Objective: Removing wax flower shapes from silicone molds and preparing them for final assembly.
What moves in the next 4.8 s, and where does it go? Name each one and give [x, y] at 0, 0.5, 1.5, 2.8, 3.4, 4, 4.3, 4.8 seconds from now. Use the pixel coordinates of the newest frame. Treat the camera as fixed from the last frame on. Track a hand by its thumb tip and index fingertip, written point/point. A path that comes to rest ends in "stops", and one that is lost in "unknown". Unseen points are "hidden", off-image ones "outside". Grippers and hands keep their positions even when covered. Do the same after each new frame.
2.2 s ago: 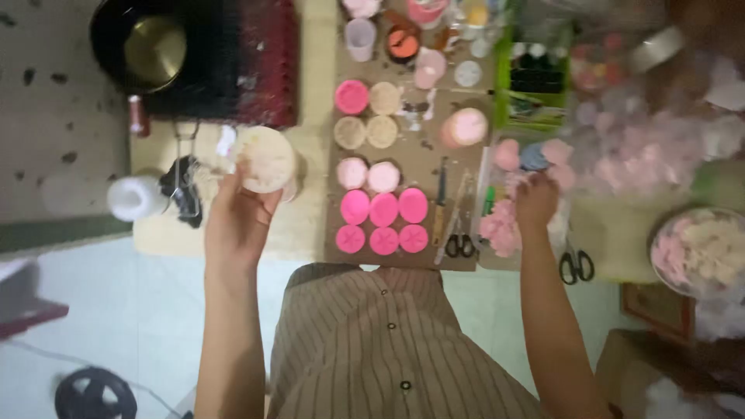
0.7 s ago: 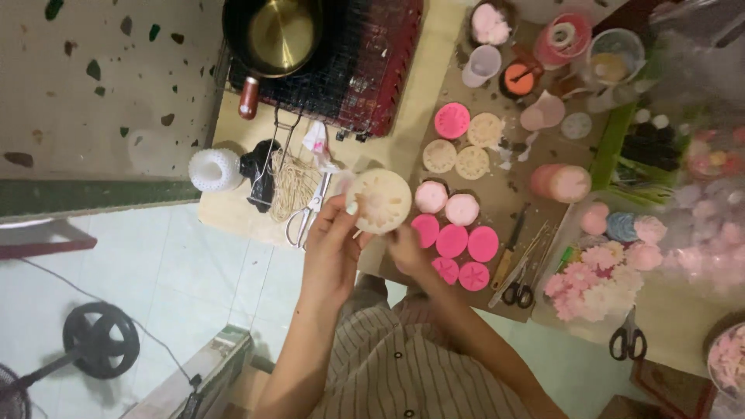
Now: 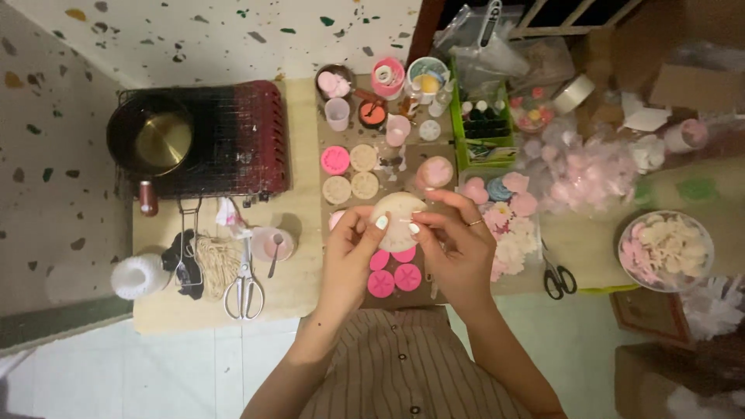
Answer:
cream silicone flower mold: [398, 220] [413, 221] [418, 223] [388, 162] [387, 155] [391, 143] [391, 143] [385, 147]
left hand: [382, 221]/[387, 215] [400, 223]/[404, 216] [415, 237]/[414, 228] [371, 214]/[372, 206] [332, 253]/[337, 247] [331, 264]/[333, 255] [333, 256]/[337, 250] [311, 279]/[314, 274]
right hand: [417, 224]/[418, 214] [425, 234]/[430, 224] [419, 239]/[425, 230] [403, 155]/[403, 155] [401, 150]/[401, 152] [460, 138]/[460, 130] [398, 163]/[401, 149] [389, 153]/[395, 137]

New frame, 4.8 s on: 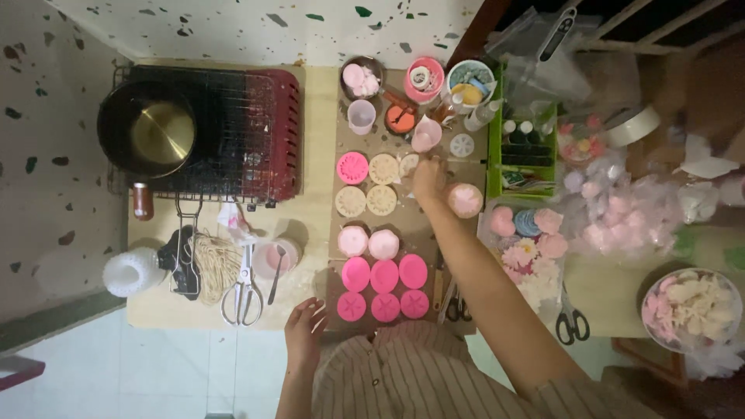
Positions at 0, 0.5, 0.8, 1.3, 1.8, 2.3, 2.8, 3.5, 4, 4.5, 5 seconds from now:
cream silicone flower mold: [410, 168] [406, 178] [405, 205] [415, 210] stops
small beige mold with pink wax: [466, 199] [466, 199] [466, 199] [466, 199] [460, 210] [438, 250] [445, 261] stops
bright pink silicone flower mold: hidden hidden hidden hidden hidden [462, 206] [455, 206] [427, 312] [454, 338] stops
pale pink wax flower: hidden hidden hidden hidden hidden [463, 205] [456, 205] [423, 306] [453, 337] [460, 330] [460, 326]
left hand: [310, 307]/[313, 300] [312, 308]/[316, 301] [315, 307]/[318, 300] [320, 311]/[322, 303] [330, 299]/[333, 293] [358, 291]/[364, 284] [329, 312]/[334, 305] [437, 329]/[439, 305] [465, 367]/[474, 334] [470, 344]/[479, 319] [465, 350]/[469, 325]
right hand: [412, 171]/[421, 154] [406, 189]/[414, 160] [409, 212]/[411, 188] [406, 226]/[432, 204] [448, 229]/[478, 192] [422, 257]/[443, 237] [444, 216]/[477, 193] [446, 317]/[453, 304] [493, 317]/[474, 303] [487, 333]/[469, 320] [466, 347]/[466, 327]

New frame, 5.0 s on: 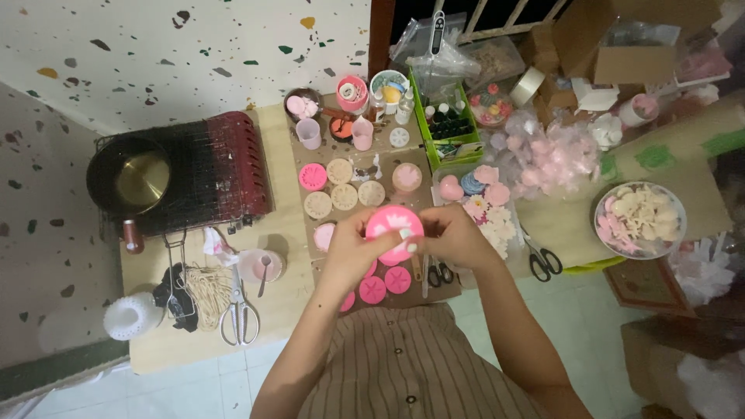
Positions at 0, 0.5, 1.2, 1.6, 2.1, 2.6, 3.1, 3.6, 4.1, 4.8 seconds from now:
bright pink silicone flower mold: [395, 234] [399, 220] [406, 226] [410, 247] [408, 242] [411, 230] [412, 234] [420, 225] [425, 226] [420, 247]
pale pink wax flower: [396, 227] [401, 219] [406, 226] [411, 247] [411, 242] [412, 232] [414, 236] [422, 228] [426, 226] [432, 232]
left hand: [398, 235]/[399, 220] [399, 219]/[402, 208] [403, 228]/[404, 214] [400, 242]/[410, 229] [406, 238]/[415, 233] [407, 226]/[414, 223] [402, 225]/[414, 226] [402, 220]/[412, 225] [401, 214]/[413, 220] [401, 241]/[408, 244]
right hand: [410, 248]/[409, 236] [417, 237]/[412, 223] [415, 244]/[415, 228] [443, 248]/[422, 241] [431, 251]/[419, 242] [421, 253]/[420, 240] [430, 251]/[425, 237] [410, 246]/[430, 206] [412, 246]/[439, 202] [419, 244]/[441, 221]

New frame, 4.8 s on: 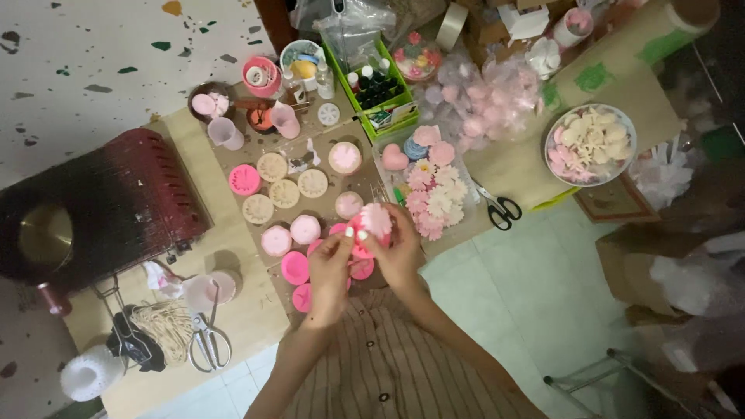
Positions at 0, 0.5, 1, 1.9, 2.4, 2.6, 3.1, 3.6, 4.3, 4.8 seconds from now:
bright pink silicone flower mold: [367, 236] [381, 233] [267, 269] [189, 307] [246, 248] [264, 230] [279, 221] [285, 219] [308, 222] [313, 235]
pale pink wax flower: [375, 219] [444, 170] hidden hidden hidden hidden hidden hidden hidden hidden
left hand: [346, 235]/[355, 235] [356, 232]/[366, 230] [248, 284]/[255, 273] [173, 332]/[176, 321] [224, 264]/[226, 252] [248, 242]/[251, 228] [261, 236]/[266, 217] [279, 240]/[272, 219] [307, 239]/[304, 217] [301, 239]/[306, 231]
right hand: [364, 235]/[382, 205] [453, 154]/[446, 166] [404, 184]/[400, 178] [267, 300]/[260, 292] [296, 218]/[287, 213] [287, 240]/[278, 230] [294, 232]/[304, 211] [298, 232]/[305, 208] [316, 234]/[323, 212] [311, 238]/[312, 221]

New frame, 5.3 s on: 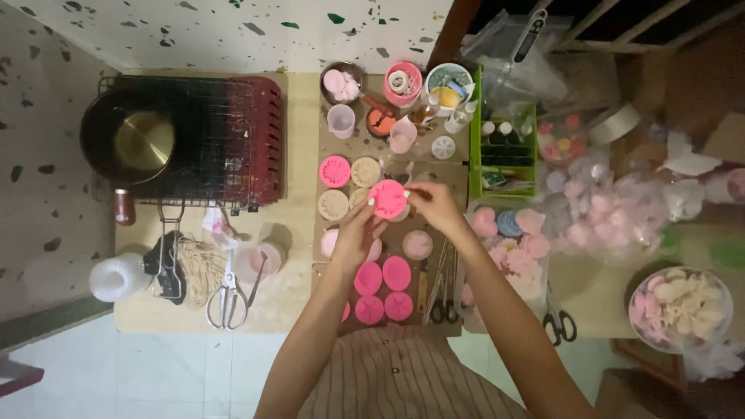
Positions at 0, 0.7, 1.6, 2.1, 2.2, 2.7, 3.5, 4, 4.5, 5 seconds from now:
bright pink silicone flower mold: [389, 199] [397, 162] [421, 165] stops
cream silicone flower mold: [433, 195] [433, 195] [425, 208] [424, 217] [417, 220] [313, 269] [360, 317] [391, 340] [407, 337] [405, 321]
pale pink wax flower: [433, 195] [433, 195] [425, 206] [424, 217] [417, 220] [313, 268] [357, 311] [386, 334] [406, 332] [402, 321]
left hand: [371, 201]/[376, 194] [384, 171]/[384, 163] [414, 202]/[414, 197] [418, 215]/[413, 204] [410, 225]/[403, 217] [299, 276]/[305, 265] [367, 320]/[362, 288] [400, 347]/[401, 320] [417, 335]/[414, 308] [414, 335]/[417, 307]
right hand: [408, 194]/[406, 188] [406, 162]/[413, 160] [425, 192]/[431, 195] [438, 201]/[436, 199] [432, 206]/[434, 190] [424, 229]/[421, 199] [388, 301]/[388, 290] [429, 309]/[412, 298] [428, 333]/[419, 308] [430, 299]/[437, 305]

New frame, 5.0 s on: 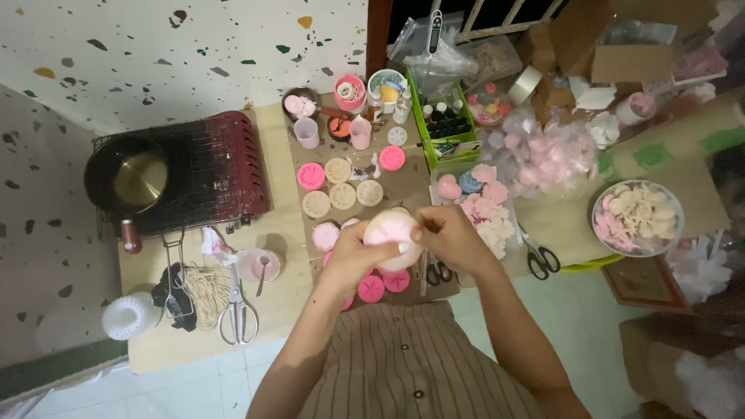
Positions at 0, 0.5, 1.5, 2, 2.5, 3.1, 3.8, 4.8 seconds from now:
cream silicone flower mold: [392, 239] [398, 240] [398, 225] [401, 232] [401, 236] [399, 226] [397, 217] [407, 220]
pale pink wax flower: [390, 239] [399, 242] [395, 230] [401, 234] [401, 239] [401, 230] [398, 219] [409, 224]
left hand: [402, 246]/[401, 231] [396, 230]/[404, 225] [398, 227]/[400, 220] [395, 232]/[406, 226] [398, 235]/[408, 229] [392, 219]/[402, 219] [386, 215]/[393, 213] [382, 213]/[397, 216]
right hand: [412, 228]/[421, 234] [415, 253]/[409, 244] [410, 251]/[410, 245] [434, 245]/[414, 243] [428, 250]/[418, 245] [415, 254]/[409, 242] [413, 242]/[412, 220] [394, 245]/[420, 200]

